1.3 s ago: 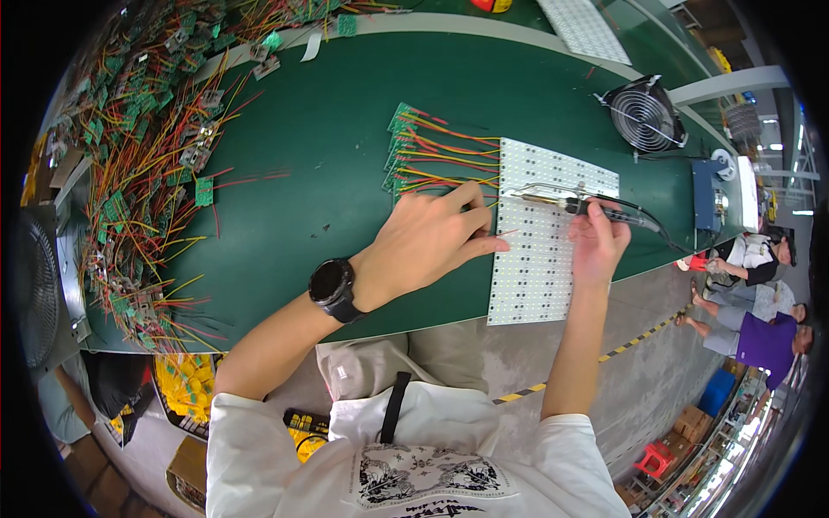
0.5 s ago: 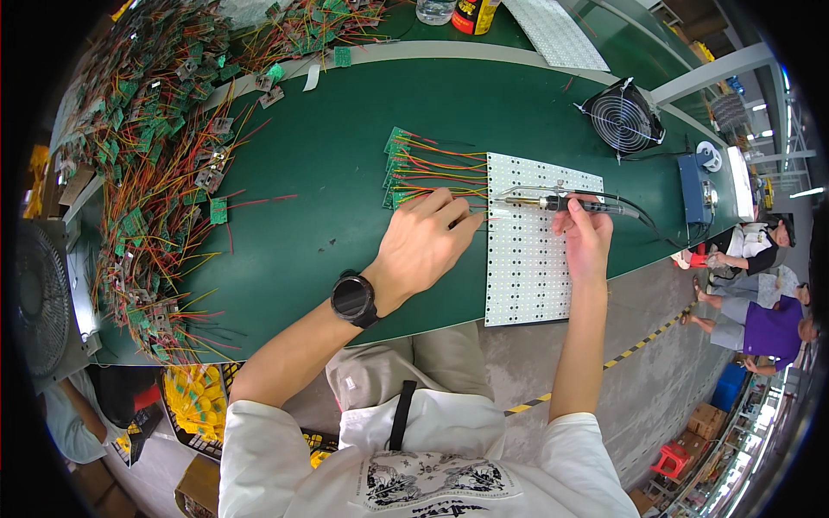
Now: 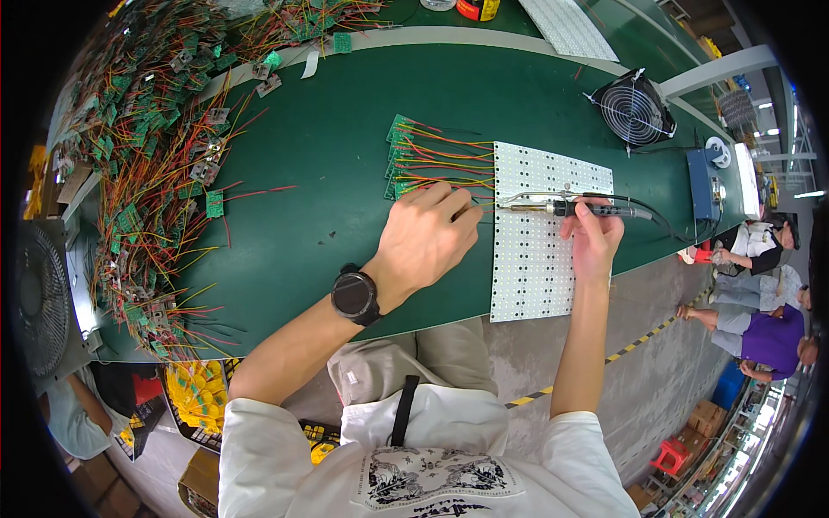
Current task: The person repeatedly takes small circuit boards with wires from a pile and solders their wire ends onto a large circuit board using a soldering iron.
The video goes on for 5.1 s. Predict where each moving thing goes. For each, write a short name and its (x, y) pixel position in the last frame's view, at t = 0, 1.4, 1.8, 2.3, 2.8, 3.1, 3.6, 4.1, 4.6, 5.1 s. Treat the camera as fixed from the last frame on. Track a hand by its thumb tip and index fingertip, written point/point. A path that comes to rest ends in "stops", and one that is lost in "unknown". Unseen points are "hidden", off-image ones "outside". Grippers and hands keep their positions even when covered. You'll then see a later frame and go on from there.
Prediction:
soldering iron: (567, 208) (568, 209) (568, 209) (567, 210) (566, 209) (572, 210) (571, 200) (564, 196) stops
small green circuit board with wires: (215, 203) (215, 203) (215, 203) (215, 203) (215, 203) (215, 203) (215, 203) (215, 203) (210, 200) (239, 250)
left hand: (467, 224)/(475, 214) (467, 223)/(473, 216) (467, 218)/(472, 215) (467, 218)/(472, 213) (466, 219)/(470, 214) (467, 218)/(471, 214) (475, 224)/(471, 213) (320, 295)/(314, 282) (216, 208)/(207, 193) (241, 250)/(229, 239)
right hand: (583, 206)/(579, 198) (582, 207)/(580, 199) (581, 206)/(578, 199) (581, 208)/(578, 199) (582, 207)/(578, 198) (585, 208)/(583, 198) (586, 196)/(581, 191) (577, 191)/(574, 188) stops

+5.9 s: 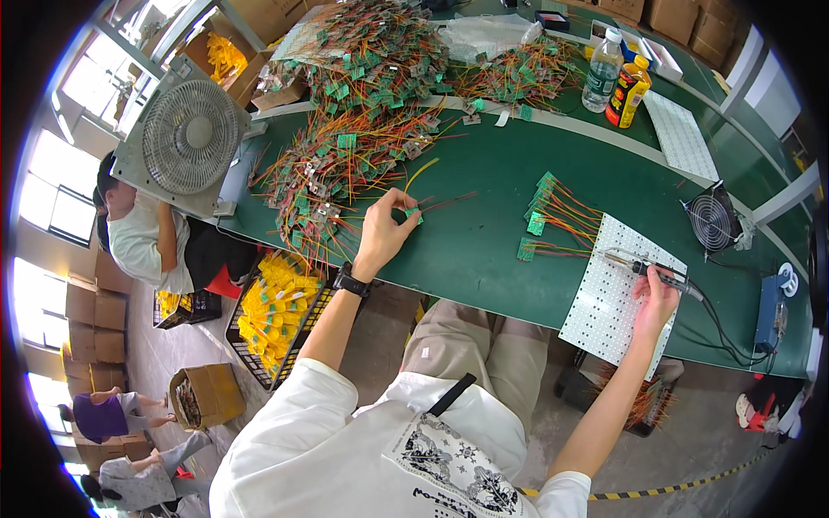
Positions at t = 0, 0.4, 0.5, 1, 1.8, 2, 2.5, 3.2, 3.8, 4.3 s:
soldering iron: (642, 268) (644, 269) (643, 269) (643, 268) (644, 269) (645, 272) (646, 273) (656, 285) (643, 291) (642, 290)
small green circuit board with wires: (413, 216) (412, 229) (413, 236) (414, 235) (412, 237) (426, 240) hidden hidden hidden hidden
left hand: (418, 215)/(408, 206) (414, 224)/(406, 214) (417, 225)/(409, 214) (417, 209)/(418, 205) (433, 189)/(425, 209) (447, 197)/(434, 217) (531, 252)/(516, 259) (569, 271)/(574, 265) (564, 268)/(570, 264) (562, 265)/(569, 261)
right hand: (653, 268)/(652, 265) (654, 267)/(653, 265) (654, 267)/(653, 265) (653, 267)/(653, 265) (654, 267)/(654, 265) (655, 269)/(655, 266) (656, 273)/(657, 269) (663, 285)/(667, 280) (654, 289)/(657, 281) (653, 289)/(655, 282)

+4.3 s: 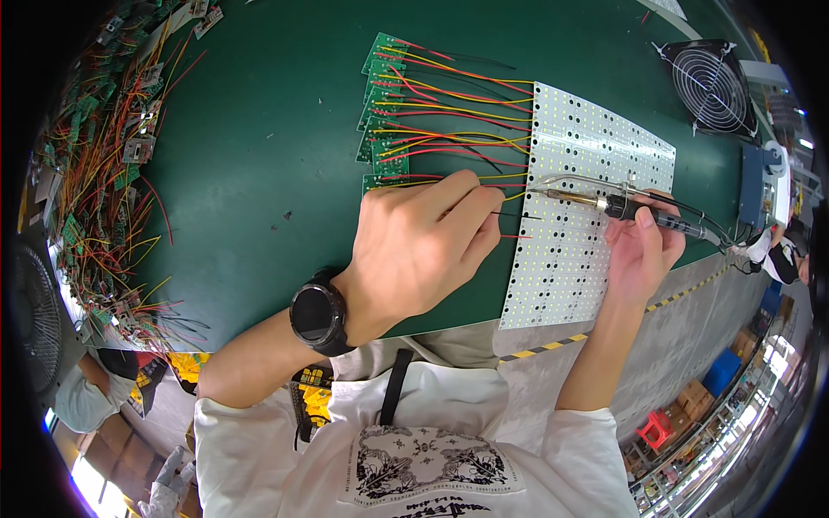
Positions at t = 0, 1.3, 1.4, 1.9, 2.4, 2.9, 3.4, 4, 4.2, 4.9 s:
soldering iron: (623, 208) (627, 204) (625, 203) (631, 210) (621, 213) (621, 214) (619, 214) (626, 205) (627, 196) (621, 180)
left hand: (473, 211)/(487, 204) (503, 233)/(500, 218) (500, 242)/(496, 224) (495, 226)/(496, 218) (479, 221)/(487, 216) (478, 219)/(486, 214) (476, 220)/(484, 214) (478, 213)/(482, 206) (484, 218)/(493, 207) (196, 302)/(182, 303)
right hand: (643, 213)/(642, 194) (649, 209)/(646, 191) (648, 207)/(645, 189) (650, 212)/(644, 195) (642, 216)/(642, 196) (641, 216)/(642, 197) (637, 216)/(639, 197) (650, 211)/(648, 193) (646, 199)/(645, 185) (639, 180)/(635, 176)

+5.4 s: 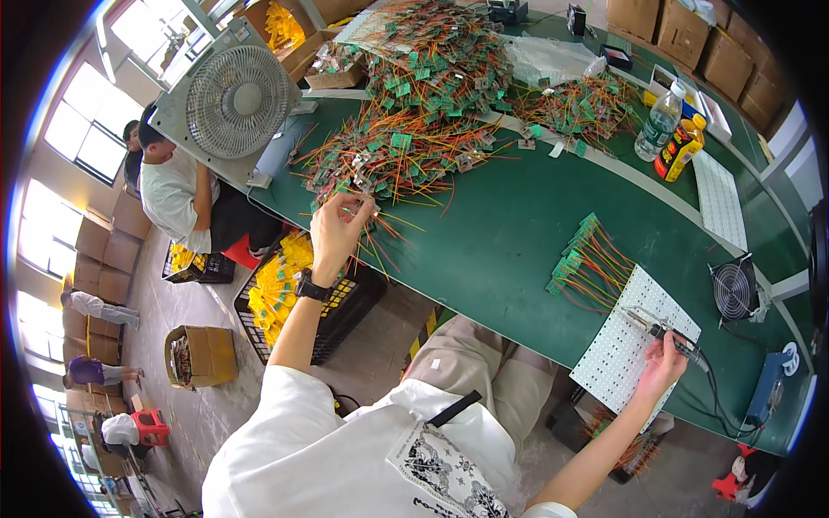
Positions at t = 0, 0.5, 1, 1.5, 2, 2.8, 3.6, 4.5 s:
small green circuit board with wires: (351, 211) (427, 244) (443, 256) (476, 276) hidden hidden hidden hidden
left hand: (370, 207)/(356, 199) (433, 250)/(424, 234) (438, 249)/(434, 227) (467, 265)/(468, 259) (591, 316)/(596, 314) stops
right hand: (671, 333)/(670, 333) (670, 331)/(670, 330) (670, 332)/(669, 329) (671, 334)/(671, 332) (676, 338)/(675, 332) (663, 347)/(666, 340) stops

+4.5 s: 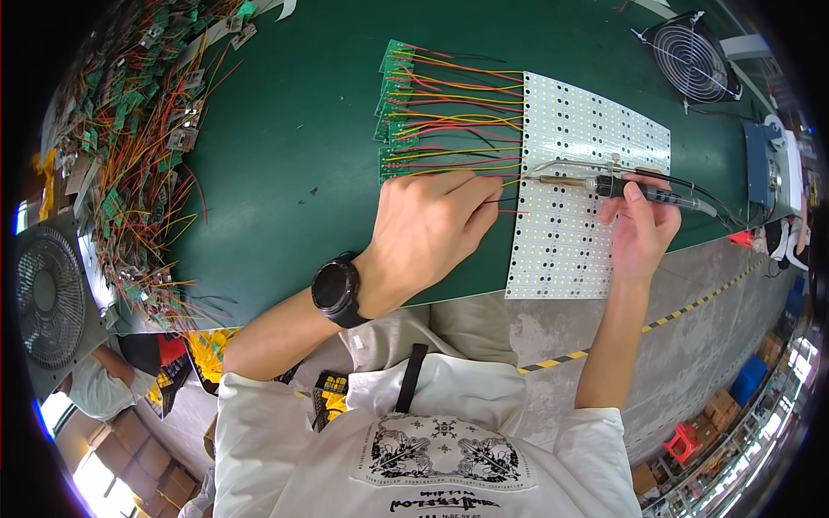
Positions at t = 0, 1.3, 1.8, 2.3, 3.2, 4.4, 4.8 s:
soldering iron: (613, 186) (610, 190) (606, 190) (607, 190) (606, 187) (615, 169) (612, 159)
left hand: (482, 199)/(490, 186) (486, 194)/(477, 185) (484, 196)/(475, 185) (484, 195)/(474, 187) (487, 193)/(475, 184) (489, 208)/(494, 189) (257, 263)/(239, 254)
right hand: (630, 188)/(629, 173) (628, 188)/(627, 174) (625, 187)/(625, 173) (624, 187)/(624, 173) (623, 184)/(622, 172) (632, 167)/(630, 158) (631, 157)/(628, 152)

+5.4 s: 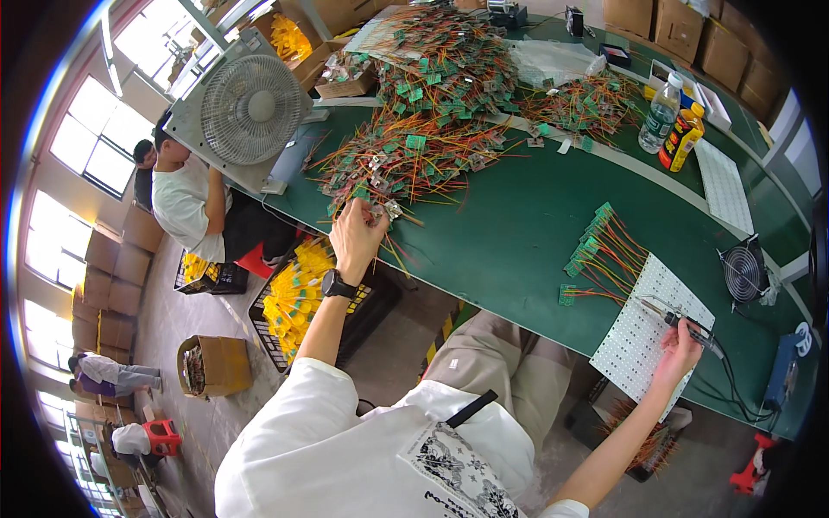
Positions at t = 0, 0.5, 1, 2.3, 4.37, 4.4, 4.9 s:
soldering iron: (675, 320) (674, 319) (673, 321) (673, 325) (664, 338) stops
small green circuit board with wires: (370, 215) (380, 213) (388, 227) hidden hidden hidden hidden
left hand: (385, 216)/(366, 212) (395, 213)/(381, 204) (427, 210)/(439, 195) (599, 303)/(593, 294) unknown
right hand: (685, 321)/(684, 320) (685, 320)/(683, 319) (684, 321)/(685, 318) (684, 326)/(684, 323) (672, 340)/(677, 333) stops

